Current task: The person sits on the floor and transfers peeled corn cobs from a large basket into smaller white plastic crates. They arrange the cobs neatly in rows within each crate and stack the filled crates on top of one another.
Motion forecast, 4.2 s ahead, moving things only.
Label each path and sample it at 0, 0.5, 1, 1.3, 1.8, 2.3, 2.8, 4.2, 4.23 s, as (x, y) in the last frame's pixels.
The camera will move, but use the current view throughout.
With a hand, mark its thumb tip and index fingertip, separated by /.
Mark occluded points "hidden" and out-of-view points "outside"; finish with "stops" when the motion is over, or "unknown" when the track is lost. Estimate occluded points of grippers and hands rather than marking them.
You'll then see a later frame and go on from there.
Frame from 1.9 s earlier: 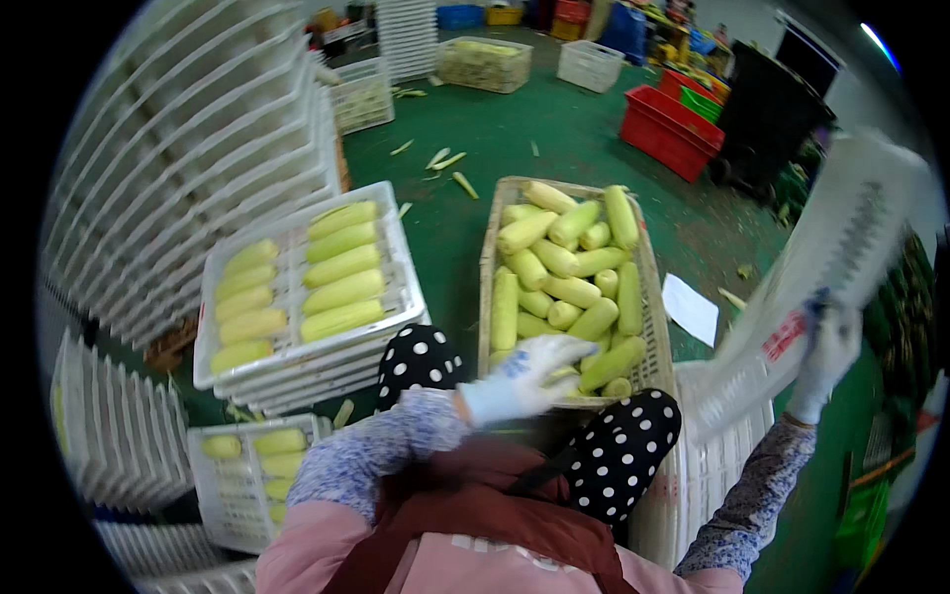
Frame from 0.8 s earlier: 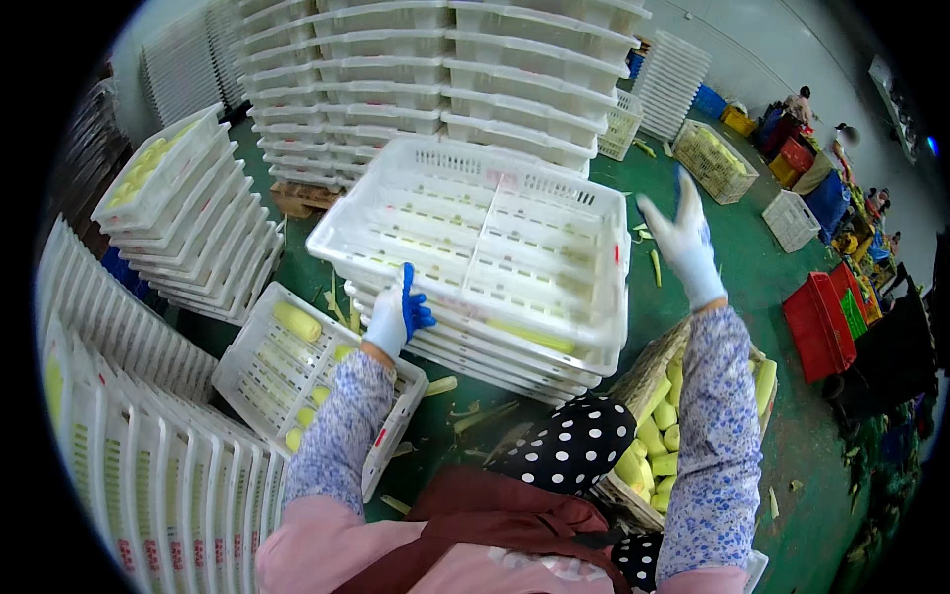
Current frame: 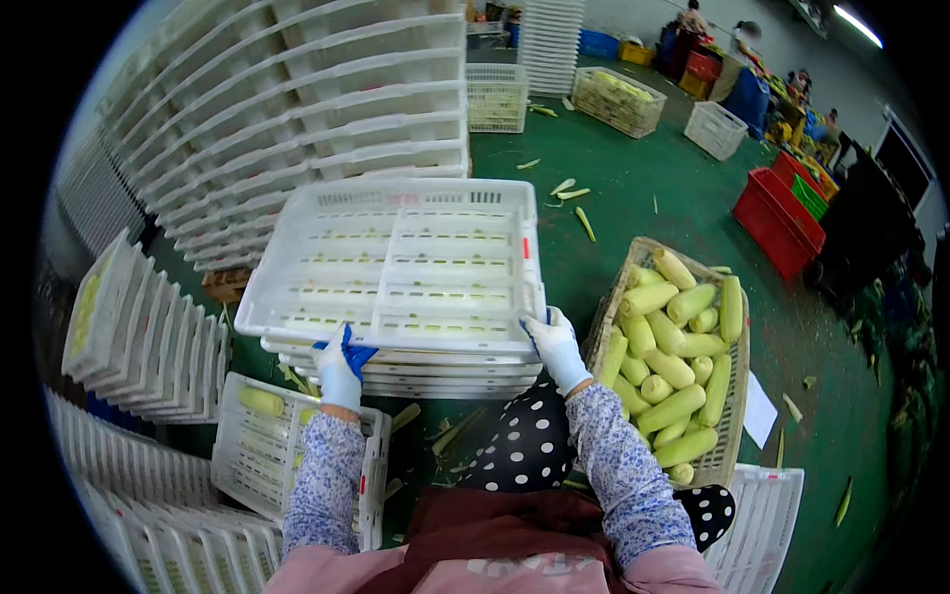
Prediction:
white plastic crate: (393, 264) (392, 260) (403, 265) (412, 270) stops
yellowish corn cob: (649, 298) (649, 298) (649, 298) (653, 290) (633, 329) (627, 321) (526, 289) (463, 287) (463, 287)
green corn cob: (690, 303) (690, 303) (690, 303) (690, 303) (690, 293) (681, 322) (641, 359) (233, 420) (233, 420)
left hand: (340, 325)/(336, 322) (334, 321)/(332, 317) (382, 342)/(398, 353) (621, 307)/(624, 300) (632, 318)/(641, 325) (637, 312)/(632, 309) (517, 279)/(535, 269) (361, 378)/(359, 371) (391, 374)/(389, 364)
right hand: (522, 319)/(532, 315) (520, 311)/(531, 313) (612, 314)/(604, 324) (628, 289)/(660, 308) (676, 313)/(691, 313) (688, 350)/(687, 324) (626, 388)/(652, 338) (679, 398)/(670, 395) (678, 403)/(668, 401)

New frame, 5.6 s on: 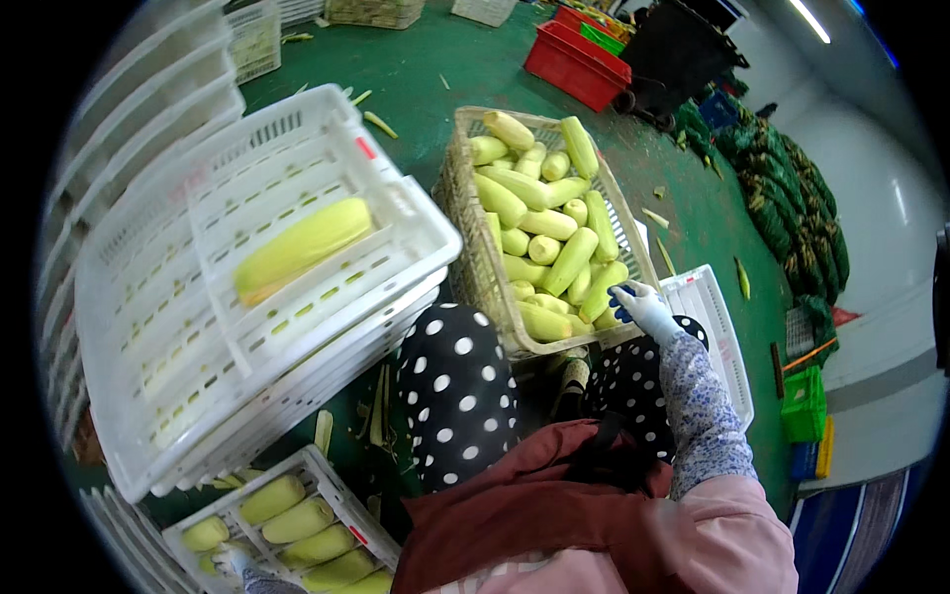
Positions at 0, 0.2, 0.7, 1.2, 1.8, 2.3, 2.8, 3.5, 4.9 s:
pale corn cob: (515, 186) (515, 186) (511, 186) (535, 217) (567, 217) (591, 294) (429, 424) (287, 559) outside
green corn cob: (497, 199) (497, 199) (497, 199) (498, 192) (583, 203) (602, 241) (470, 362) (248, 560) (242, 580)
left hand: (215, 546)/(216, 557) (204, 535)/(203, 541) (513, 228)/(511, 216) (540, 219)/(522, 215) (575, 233)/(544, 211) (597, 331)/(560, 259) (358, 435)/(402, 350) (306, 578)/(268, 567) (515, 243)/(513, 234)
right hand: (614, 291)/(613, 293) (609, 275)/(612, 271) (508, 202)/(524, 194) (515, 200)/(523, 183) (587, 222)/(563, 190) (610, 275)/(585, 215) (486, 356)/(448, 300) (370, 370)/(345, 353) (602, 270)/(610, 271)

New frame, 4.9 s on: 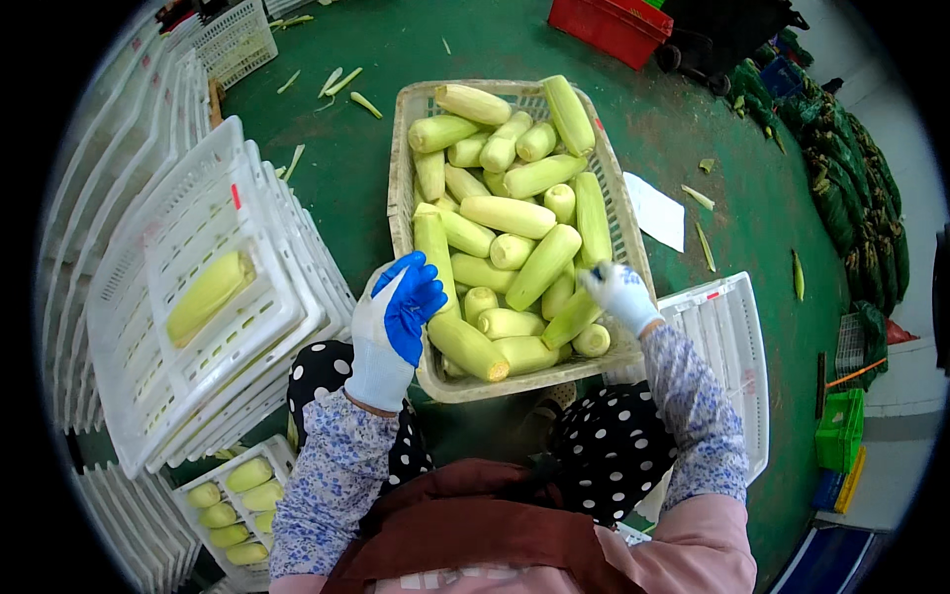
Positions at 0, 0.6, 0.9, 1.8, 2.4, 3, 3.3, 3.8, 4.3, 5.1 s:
white plastic crate: (720, 371) (720, 371) (720, 371) (714, 383) (710, 391) (783, 385) (843, 362) (114, 228) hidden (238, 532)
green corn cob: (543, 266) (534, 259) (465, 309) (262, 566) (259, 566) (257, 567) (256, 567) (256, 567) (256, 567) hidden
left hand: (402, 273)/(413, 256) (427, 259)/(437, 254) (451, 345)/(462, 313) (262, 535)/(254, 540) (238, 431)/(234, 411) (652, 468)/(666, 452) (678, 471)/(687, 444) (379, 568)/(228, 554) (307, 581)/(276, 577) (321, 576)/(329, 575)
right hand: (582, 278)/(599, 276) (548, 215)/(530, 225) (516, 227)/(500, 225) (567, 241)/(560, 242) (661, 423)/(683, 411) (760, 451)/(772, 439) (749, 395)/(746, 364) (366, 474)/(333, 409) unknown

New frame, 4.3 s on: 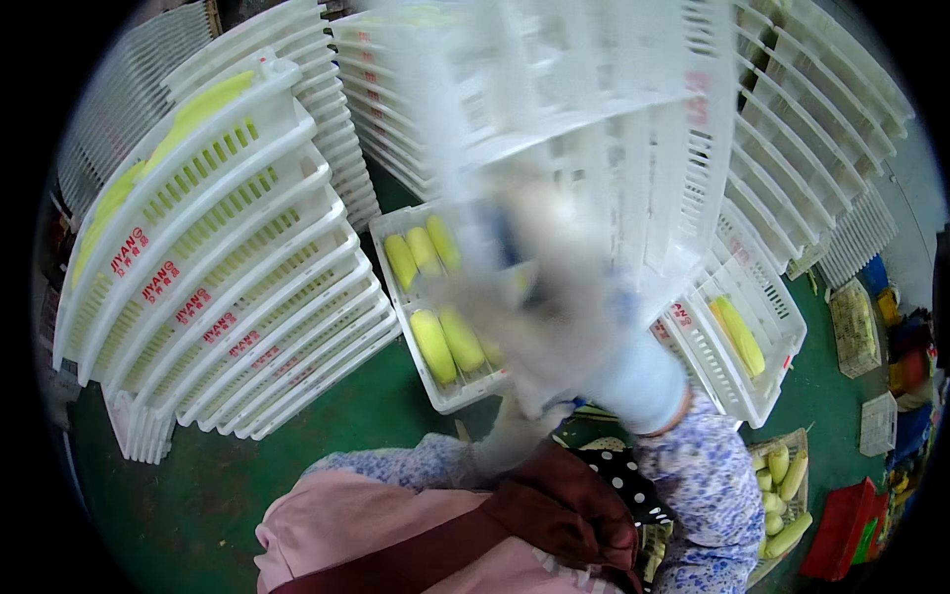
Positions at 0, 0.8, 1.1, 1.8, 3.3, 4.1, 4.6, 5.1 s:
white plastic crate: (579, 163) (477, 277) (483, 282) (462, 291) (517, 273) stops
peeled corn cob: hidden hidden hidden hidden (686, 522) (726, 509) (726, 511) (728, 468)
green corn cob: hidden hidden hidden hidden (721, 556) (693, 561) (737, 546) (755, 513)
left hand: (564, 409)/(549, 364) (416, 354)/(399, 354) (409, 324)/(401, 325) (411, 337)/(404, 333) (708, 509)/(729, 499) (749, 501)/(744, 508) (743, 520)/(751, 510) (747, 467)/(756, 457)
right hand: (454, 314)/(475, 194) (671, 413)/(675, 399) (717, 432)/(719, 419) (765, 524)/(760, 514) (693, 536)/(689, 530) (666, 576)/(681, 563) (759, 542)/(766, 530) (795, 505)/(794, 487)

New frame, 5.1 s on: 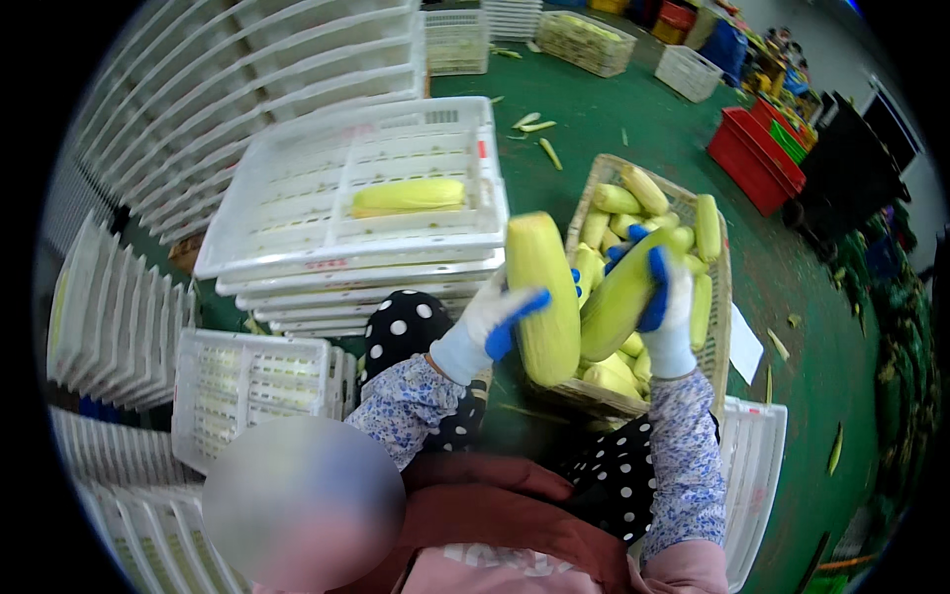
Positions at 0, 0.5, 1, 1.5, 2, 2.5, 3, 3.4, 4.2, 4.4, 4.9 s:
peeled corn cob: (543, 298) (269, 336) (281, 400) (287, 363) stops
green corn cob: (629, 294) (419, 148) (415, 229) stops
long peeled corn cob: (597, 272) (597, 272) (597, 272) (597, 272) (588, 275) (640, 277) (308, 362) (290, 388) stops
pale corn cob: (642, 273) (642, 273) (642, 273) (642, 273) (642, 273) (642, 273) (642, 273) (642, 273) (634, 274) (640, 299) (598, 308)
left hand: (538, 296)/(551, 264) (244, 325)/(272, 303) (259, 385)/(271, 381) (492, 349)/(502, 329) (611, 494)/(609, 471) (608, 339)/(603, 283) (303, 349)/(318, 342) (296, 368)/(292, 365) (638, 326)/(635, 333) (627, 298)/(624, 307) (613, 292)/(599, 284)
right hand: (657, 251)/(637, 233) (375, 131)/(401, 103) (445, 185)/(445, 178) (678, 348)/(690, 350) (560, 296)/(580, 296) (614, 321)/(641, 274) (601, 306)/(586, 295) (674, 325)/(672, 332) (637, 299)/(660, 294) (647, 315)/(641, 315) (587, 289)/(605, 271)

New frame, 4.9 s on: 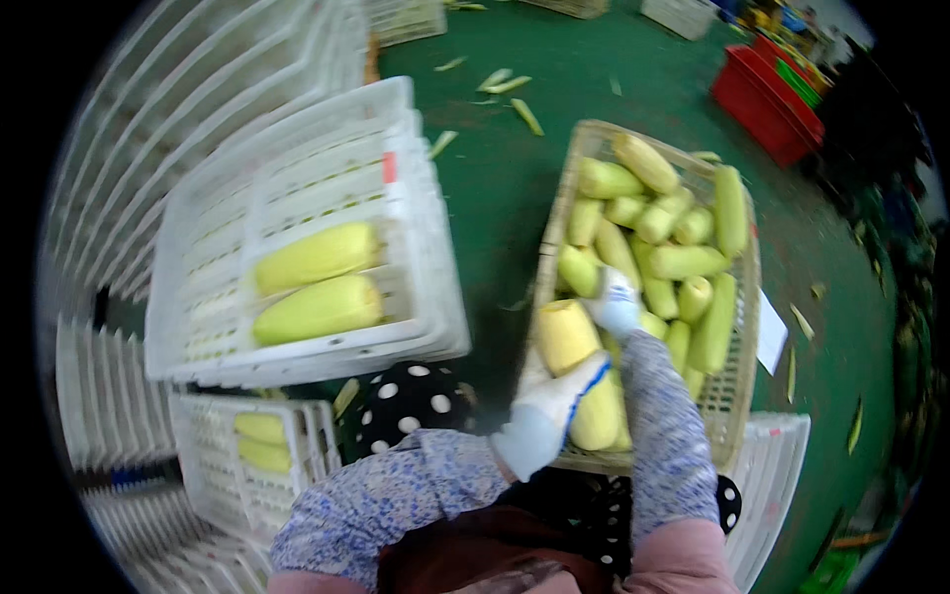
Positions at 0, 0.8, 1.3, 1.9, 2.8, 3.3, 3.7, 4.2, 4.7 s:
pale corn cob: (579, 374) (325, 207) stops
green corn cob: (583, 273) (311, 154) (321, 172) stops
green corn cob: hidden hidden (644, 328) (688, 343) (603, 307) (588, 299) (607, 433) (414, 565) (210, 593)
pale corn cob: (687, 261) (687, 261) (687, 261) (687, 261) (682, 260) (660, 288) (649, 374) (592, 402) (323, 452)
left hand: (598, 358)/(581, 336) (293, 242)/(297, 209) (530, 268)/(553, 252) (652, 319)/(673, 336) (572, 328)/(579, 300) (601, 306)/(575, 269) (601, 432)/(597, 338) (408, 430)/(485, 428) (237, 526)/(252, 479)
right hand: (577, 298)/(599, 271) (315, 161)/(335, 128) (625, 332)/(656, 297) (685, 390)/(727, 333) (652, 242)/(657, 260) (642, 323)/(640, 298) (614, 435)/(646, 354) (588, 488)/(577, 431) (304, 522)/(270, 469)

